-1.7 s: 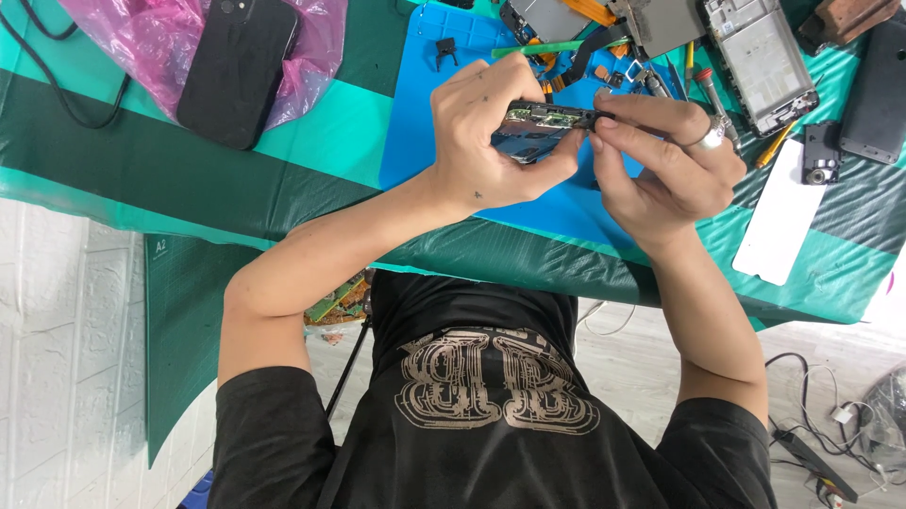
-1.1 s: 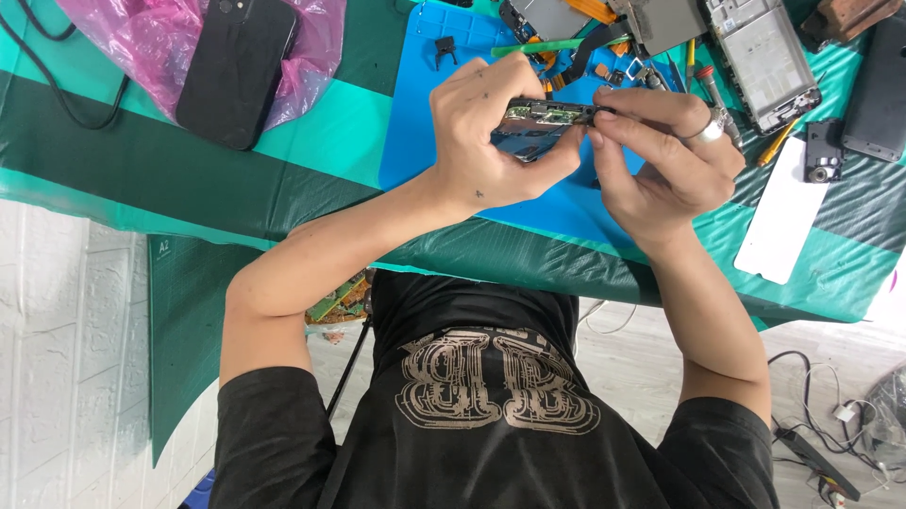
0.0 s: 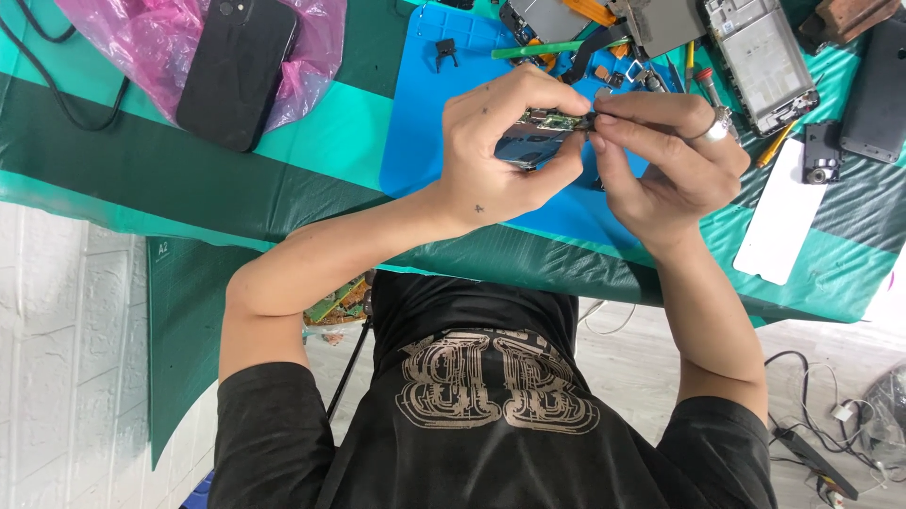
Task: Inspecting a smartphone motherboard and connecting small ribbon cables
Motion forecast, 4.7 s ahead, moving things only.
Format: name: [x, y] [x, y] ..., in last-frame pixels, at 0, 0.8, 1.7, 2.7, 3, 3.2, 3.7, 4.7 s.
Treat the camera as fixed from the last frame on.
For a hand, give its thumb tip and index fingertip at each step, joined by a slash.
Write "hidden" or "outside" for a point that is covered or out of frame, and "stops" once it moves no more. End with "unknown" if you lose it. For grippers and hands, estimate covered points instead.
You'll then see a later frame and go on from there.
tiny black camera module: [596, 117] [596, 122] [595, 122] [599, 119] [596, 119] [594, 118] [602, 130] [601, 140]
left hand: [585, 124]/[582, 114] [586, 133]/[584, 109] [588, 128]/[584, 118] [590, 131]/[591, 111] [588, 128]/[586, 112] [585, 128]/[582, 113] [583, 134]/[580, 120] [585, 143]/[572, 134]
right hand: [600, 129]/[601, 124] [601, 141]/[601, 134] [595, 135]/[603, 129] [601, 131]/[609, 127] [601, 131]/[605, 129] [592, 135]/[600, 129] [593, 132]/[628, 104] [597, 138]/[634, 106]

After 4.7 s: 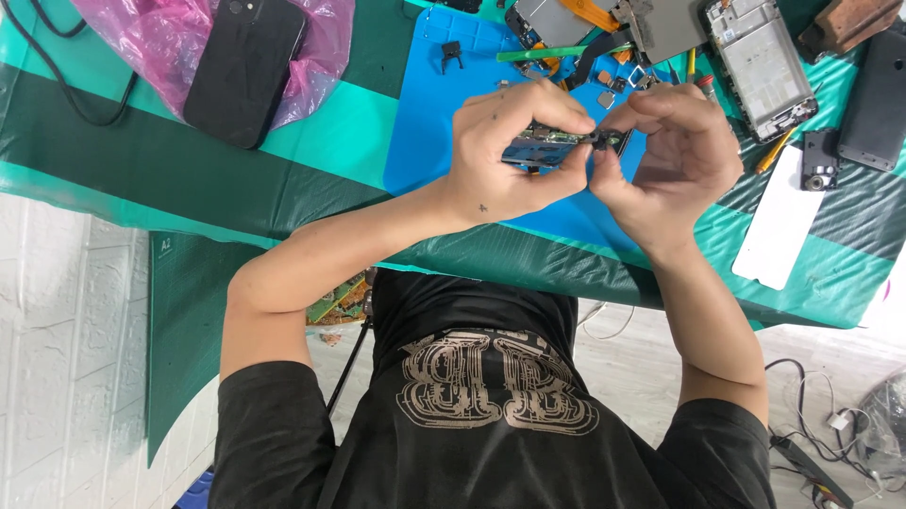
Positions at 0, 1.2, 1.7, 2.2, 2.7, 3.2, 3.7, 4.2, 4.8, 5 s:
opened smartphone with green motherboard: [545, 144] [542, 67] [530, 60] [518, 54] [506, 48] [559, 65] [588, 98] stops
tiny black camera module: [606, 139] hidden [398, 156] [400, 161] [580, 121] [618, 87] [619, 84] [617, 82] [615, 91] [613, 92]
left hand: [589, 142]/[577, 132] [531, 34]/outside outside/[401, 7] unknown
right hand: [601, 137]/[638, 107] [606, 98]/[644, 53] [542, 112]/[531, 115] [410, 163]/[407, 158] [588, 123]/[593, 118] [622, 94]/[627, 88] [618, 102]/[626, 107] [617, 100]/[628, 105] [612, 111]/[628, 111] [607, 113]/[626, 111]

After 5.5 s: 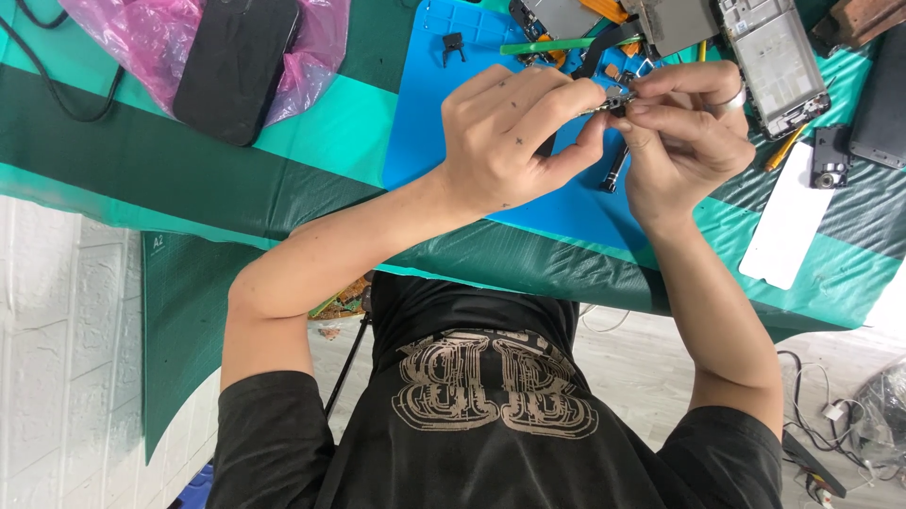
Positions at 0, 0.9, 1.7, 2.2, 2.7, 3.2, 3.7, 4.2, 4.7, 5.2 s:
opened smartphone with green motherboard: [597, 107] [580, 117] [578, 115] [577, 115] [568, 120] [568, 111] [570, 111] [577, 115] [567, 93] [535, 94]
left hand: [602, 103]/[596, 99] [599, 110]/[587, 105] [601, 116]/[588, 103] [601, 115]/[588, 102] [595, 115]/[573, 118] [599, 110]/[574, 107] [600, 112]/[574, 109] [608, 119]/[590, 102] [606, 94]/[605, 44] [575, 112]/[592, 52]
right hand: [612, 117]/[631, 115] [616, 124]/[629, 114] [618, 124]/[630, 114] [615, 123]/[629, 113] [611, 125]/[623, 117] [612, 111]/[624, 112] [607, 114]/[624, 115] [616, 111]/[625, 90] [618, 95]/[622, 86] [571, 120]/[582, 102]

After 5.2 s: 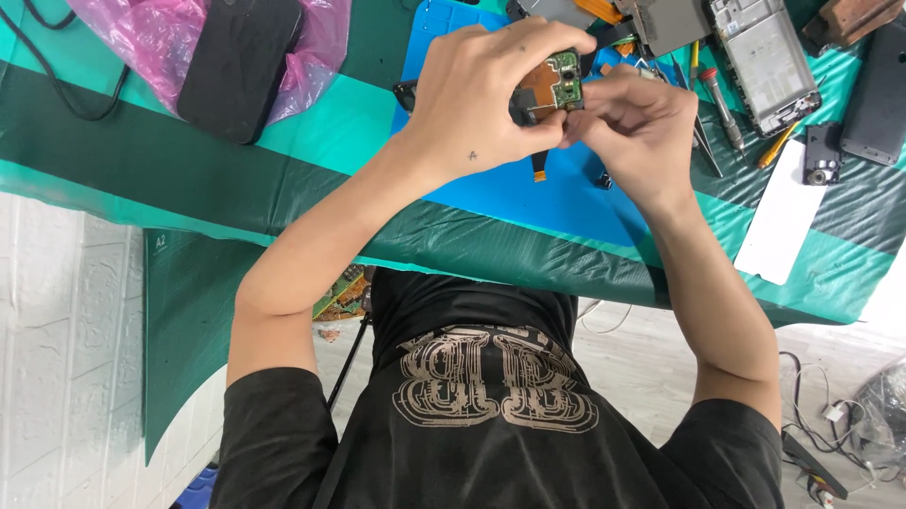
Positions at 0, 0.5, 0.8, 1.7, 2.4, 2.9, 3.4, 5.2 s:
opened smartphone with green motherboard: [532, 91] [530, 90] [535, 90] [530, 88] [530, 94] [529, 88] [533, 80] [478, 49]
left hand: [572, 108]/[588, 48] [567, 103]/[590, 25] [570, 104]/[593, 19] [563, 96]/[552, 54] [570, 99]/[553, 66] [573, 95]/[567, 48] [558, 96]/[590, 14] outside
right hand: [568, 116]/[579, 98] [567, 122]/[581, 93] [569, 115]/[575, 97] [568, 108]/[588, 71] [575, 113]/[597, 74] [578, 102]/[587, 86] [574, 103]/[586, 83] [537, 94]/[543, 93]

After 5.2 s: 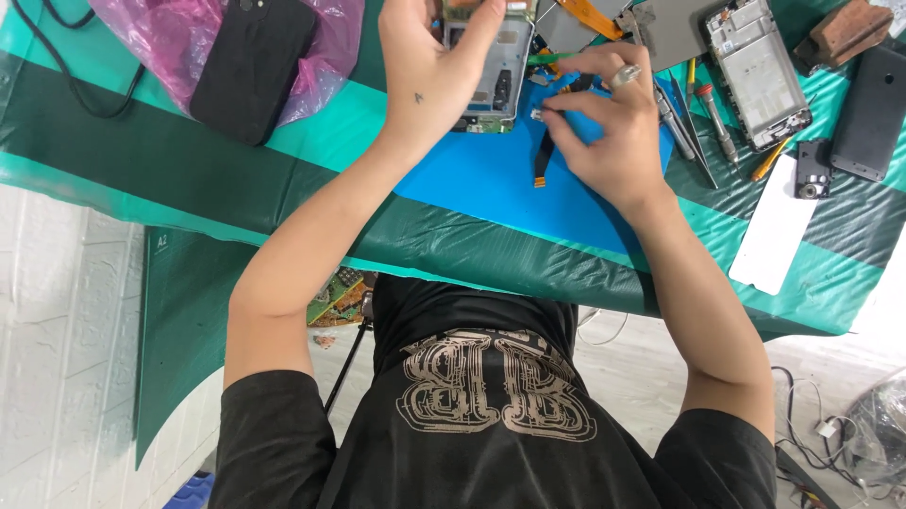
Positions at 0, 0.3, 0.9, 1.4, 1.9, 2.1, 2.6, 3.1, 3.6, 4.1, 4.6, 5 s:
opened smartphone with green motherboard: [488, 59] [535, 63] [573, 101] [579, 121] [577, 130] [571, 133] [566, 131] [557, 143] stops
small phone component with ribbon connector: [539, 115] [594, 98] [618, 102] [623, 115] [616, 100] [612, 103] hidden hidden hidden hidden hidden hidden
left hand: [499, 6]/outside [549, 52]/outside [575, 106]/[584, 36] [574, 127]/[600, 63] [582, 130]/[604, 81] [601, 123]/[607, 90] [586, 104]/[597, 97] [577, 98]/[582, 94] [577, 94]/[579, 94] [584, 110]/[577, 98] [578, 102]/[582, 100] [579, 99]/[576, 75]
right hand: [542, 104]/[548, 103] [593, 102]/[607, 103] [608, 109]/[631, 103] [609, 128]/[634, 112] [610, 118]/[621, 106] [618, 114]/[617, 101] [594, 119]/[632, 97] [585, 121]/[642, 69] [588, 121]/[645, 70] [585, 125]/[643, 78] stops

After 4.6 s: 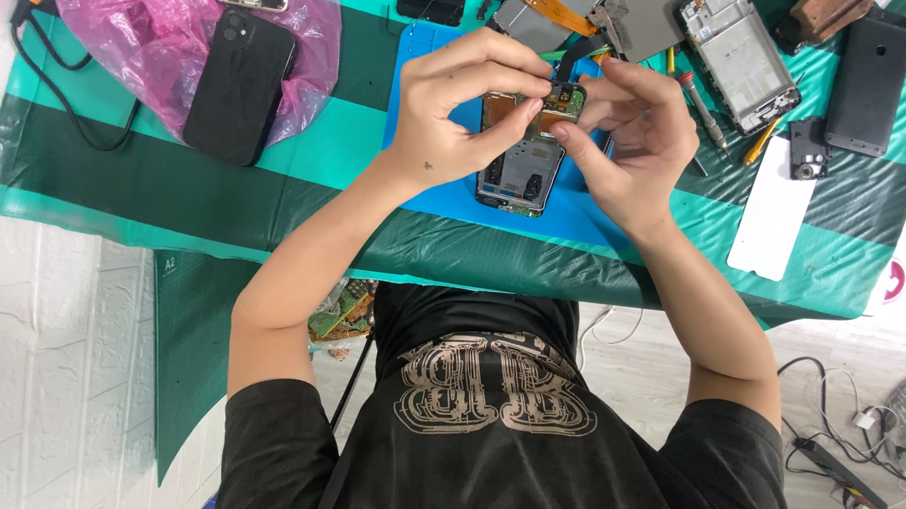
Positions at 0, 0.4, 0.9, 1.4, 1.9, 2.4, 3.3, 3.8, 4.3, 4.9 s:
opened smartphone with green motherboard: [525, 146] [525, 143] [525, 145] [525, 144] [475, 109] [488, 106] [445, 79] [477, 91] [489, 99] [488, 100]
small silver metal bracket: hidden hidden hidden hidden [523, 115] [523, 117] [522, 119] [568, 89] [577, 96] [612, 89]
left hand: [540, 100]/[544, 98] [542, 97]/[535, 74] [541, 104]/[540, 64] [539, 93]/[538, 76] [475, 26]/[471, 6] [487, 30]/[489, 10] outside [494, 36]/outside [502, 45]/[499, 11] [502, 48]/outside
right hand: [559, 123]/[608, 70] [560, 122]/[608, 72] [562, 125]/[607, 76] [578, 114]/[605, 78] [559, 104]/[554, 98] [525, 125]/[535, 120] [524, 127]/[532, 105] [575, 98]/[580, 81] [588, 107]/[586, 89] [603, 91]/[609, 85]

